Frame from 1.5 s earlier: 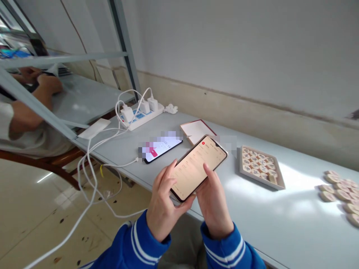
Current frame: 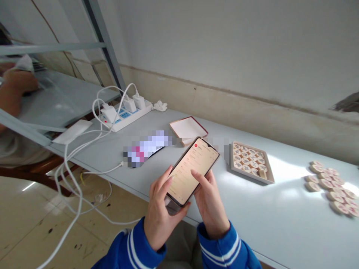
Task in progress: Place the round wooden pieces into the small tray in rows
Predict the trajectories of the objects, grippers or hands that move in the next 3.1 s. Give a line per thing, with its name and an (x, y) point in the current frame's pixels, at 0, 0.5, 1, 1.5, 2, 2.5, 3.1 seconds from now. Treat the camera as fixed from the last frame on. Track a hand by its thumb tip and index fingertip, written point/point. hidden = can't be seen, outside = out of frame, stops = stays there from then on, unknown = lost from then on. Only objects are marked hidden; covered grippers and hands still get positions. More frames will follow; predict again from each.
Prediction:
right hand: (194, 168)/(196, 158) (199, 165)/(200, 155) (199, 166)/(200, 155) (197, 166)/(200, 155) (204, 164)/(200, 155) stops

